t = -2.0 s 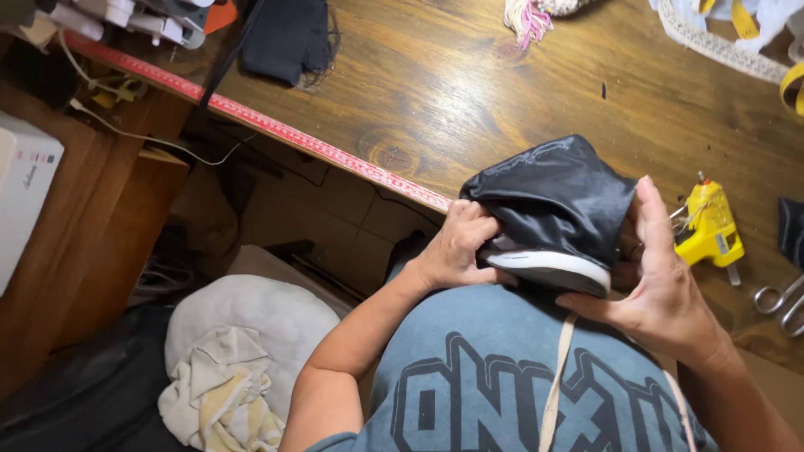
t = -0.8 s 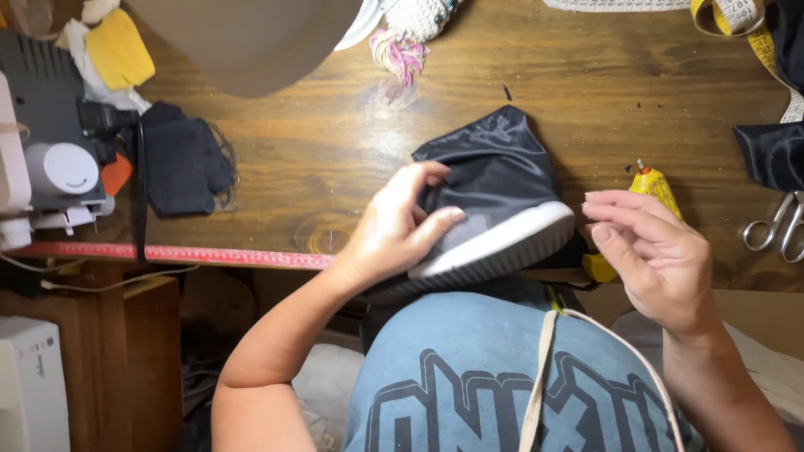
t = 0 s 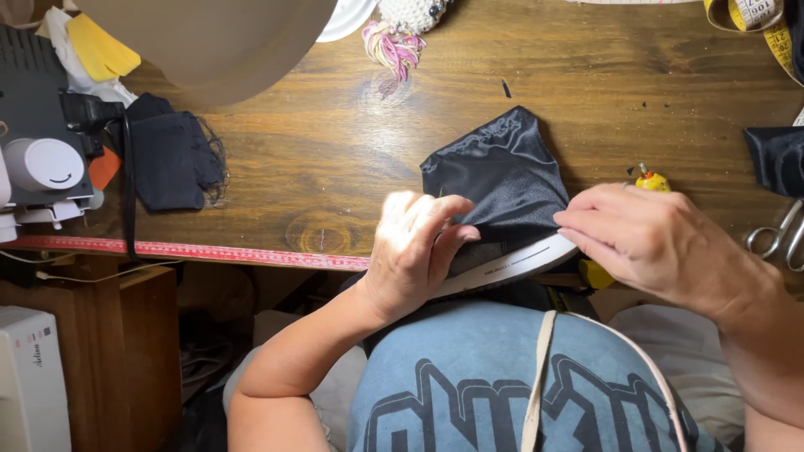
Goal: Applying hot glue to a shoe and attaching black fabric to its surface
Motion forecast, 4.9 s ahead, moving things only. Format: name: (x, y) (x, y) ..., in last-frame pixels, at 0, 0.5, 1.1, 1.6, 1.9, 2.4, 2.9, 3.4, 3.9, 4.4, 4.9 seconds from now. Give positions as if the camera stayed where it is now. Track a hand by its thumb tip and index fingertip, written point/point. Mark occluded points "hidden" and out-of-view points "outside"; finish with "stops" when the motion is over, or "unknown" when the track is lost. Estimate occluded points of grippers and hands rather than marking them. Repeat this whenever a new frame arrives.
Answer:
sneaker covered in black satin fabric: (496, 205) (490, 203) (489, 203) (481, 199) (481, 192) (473, 187) (474, 190) (469, 191) stops
yellow hot glue gun: (651, 186) (651, 186) (651, 186) (651, 186) (635, 217) (713, 276) (714, 281) (691, 234) (683, 224) (655, 229) (680, 229)
left hand: (472, 231)/(466, 210) (447, 225)/(476, 216) (488, 237)/(479, 210) (470, 222)/(462, 226) (465, 223)/(469, 207) (455, 216)/(455, 221) (462, 213)/(463, 214) stops
right hand: (566, 240)/(557, 221) (558, 225)/(556, 221) (550, 225)/(558, 226) (617, 274)/(634, 283) (593, 242)/(621, 281) (650, 293)/(675, 269) (729, 286)/(725, 277) (685, 279)/(676, 232) (674, 265)/(660, 225) (648, 274)/(639, 230) (669, 272)/(670, 228)

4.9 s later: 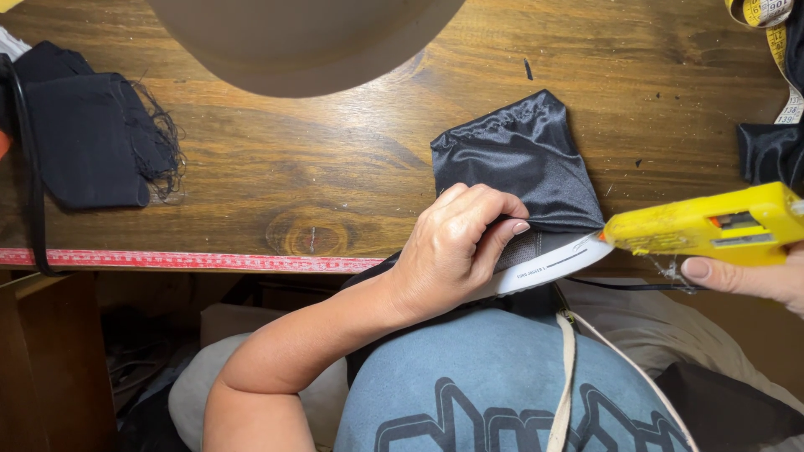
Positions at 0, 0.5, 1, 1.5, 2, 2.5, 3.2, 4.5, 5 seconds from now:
yellow hot glue gun: (712, 226) (718, 229) (705, 235) (725, 234) (731, 223) (643, 190) (631, 192) stops
left hand: (519, 222)/(517, 224) (522, 225)/(530, 223) (523, 231)/(535, 234) (514, 238)/(541, 240) (522, 244)/(536, 252) (515, 249)/(543, 248) (524, 251)/(535, 254) (543, 262)/(540, 267) (537, 260)/(537, 266)
right hand: (693, 267)/(685, 221) (694, 269)/(678, 220) (677, 276)/(660, 234) (686, 271)/(672, 230) (712, 244)/(701, 250) (611, 220)/(694, 186) (605, 253)/(587, 233) (593, 211)/(593, 192) (585, 227)/(604, 218)

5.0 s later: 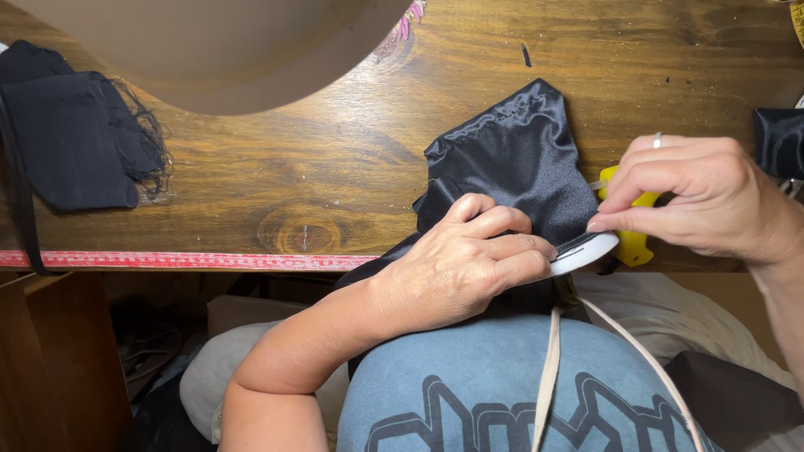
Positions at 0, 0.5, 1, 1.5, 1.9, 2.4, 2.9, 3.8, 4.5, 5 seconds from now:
left hand: (537, 267)/(537, 272) (539, 272)/(547, 261) (538, 269)/(542, 268) (535, 268)/(544, 264) (534, 269)/(544, 266) (522, 262)/(538, 263) (527, 263)/(538, 262) (530, 267)/(540, 261) (532, 268)/(525, 265) (522, 263)/(526, 259)
right hand: (590, 230)/(610, 219) (576, 240)/(601, 230) (572, 246)/(595, 240) (576, 244)/(606, 232) (603, 236)/(620, 229) (721, 203)/(692, 215) (640, 252)/(676, 225) (724, 254)/(679, 248) (656, 332)/(603, 283) (725, 265)/(688, 282)

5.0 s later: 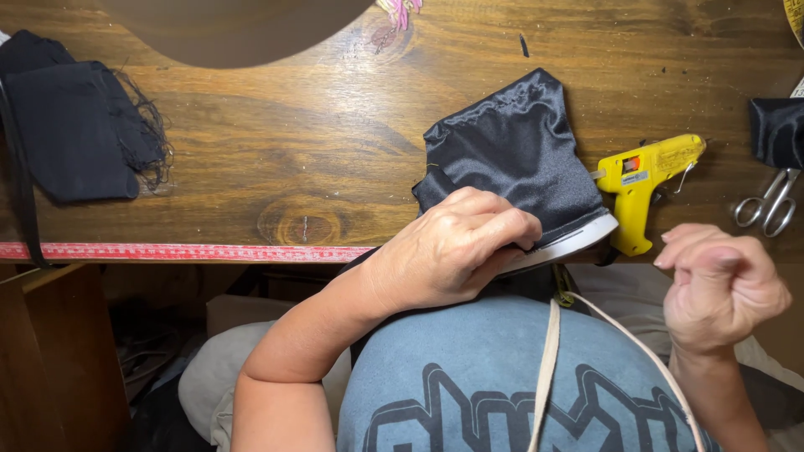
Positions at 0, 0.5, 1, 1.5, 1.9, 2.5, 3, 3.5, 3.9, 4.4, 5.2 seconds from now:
sneaker covered in black satin fabric: (513, 175) (518, 171) (516, 176) (516, 176) (516, 176) (516, 176) (516, 176) (516, 176) (531, 177) (530, 180) (523, 213)
left hand: (524, 246)/(527, 242) (552, 279)/(550, 219) (726, 389)/(713, 276) (604, 393)/(644, 354) (621, 343)/(653, 301) (615, 339)/(621, 315) outside (767, 73)/(694, 52) (540, 238)/(537, 219) (548, 265)/(530, 257) (448, 336)/(394, 203)
right hand: (725, 249)/(688, 269) outside/(797, 305) (798, 373)/(662, 371) (656, 422)/(639, 398) (732, 418)/(685, 409) (720, 347)/(730, 350) outside (657, 249)/(698, 223) (579, 246)/(591, 198) (587, 251)/(596, 227) (588, 257)/(595, 243)

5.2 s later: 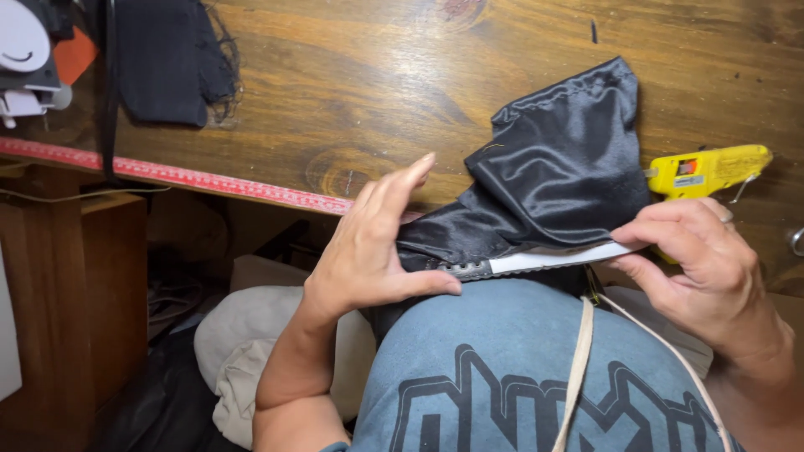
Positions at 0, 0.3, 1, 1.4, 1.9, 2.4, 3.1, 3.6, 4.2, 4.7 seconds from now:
sneaker covered in black satin fabric: (553, 195) (540, 201) (540, 178) (551, 162) (544, 161) (547, 165) (554, 158) (560, 167) (573, 166) (567, 162)
yellow hot glue gun: (701, 173) (701, 173) (701, 173) (701, 173) (701, 173) (701, 173) (701, 173) (701, 173) (756, 236) (655, 285)
left hand: (460, 292)/(430, 158) (413, 299)/(419, 204) (426, 208)/(420, 132) (474, 173)/(459, 169) (443, 237)/(468, 221) (437, 234)/(460, 225) (525, 264)/(539, 230) (524, 236)/(515, 234) (523, 224)/(524, 225) (538, 198)/(551, 187)
right hand: (612, 250)/(622, 235) (609, 250)/(603, 243) (579, 225)/(580, 219) (556, 231)/(585, 209) (573, 212)/(575, 210) (575, 215)/(576, 214) (557, 234)/(563, 225) (672, 210)/(684, 204) (691, 239)/(736, 240) (612, 297)/(618, 273)

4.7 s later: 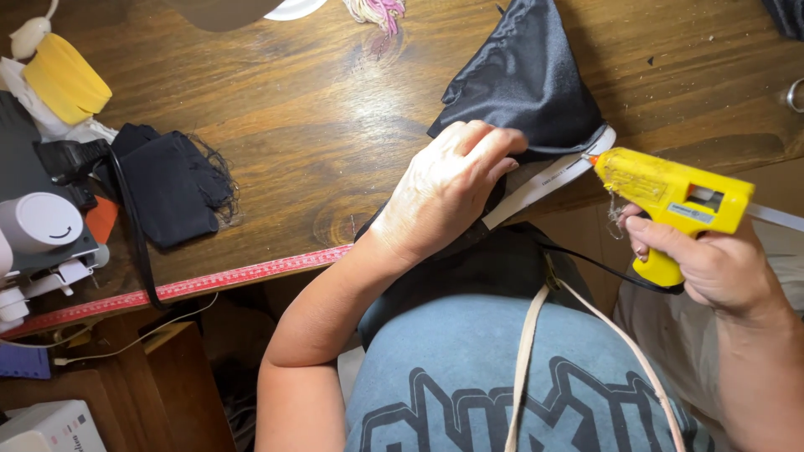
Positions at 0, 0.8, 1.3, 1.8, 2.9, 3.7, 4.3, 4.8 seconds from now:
sneaker covered in black satin fabric: (528, 123) (512, 133) (510, 133) (512, 137) (508, 141) stops
yellow hot glue gun: (672, 197) (663, 202) (675, 198) (644, 217) (648, 219) (635, 228) (607, 247) (649, 217)
left hand: (514, 162)/(519, 148) (501, 164)/(492, 156) (498, 165)/(488, 157) (499, 166)/(490, 158) stops
right hand: (637, 226)/(632, 202) (628, 220)/(632, 248) (638, 218)/(638, 223) (609, 241)/(612, 248) (616, 243)/(609, 242) (600, 251)/(596, 238) (574, 270)/(575, 250) (612, 239)/(613, 232)

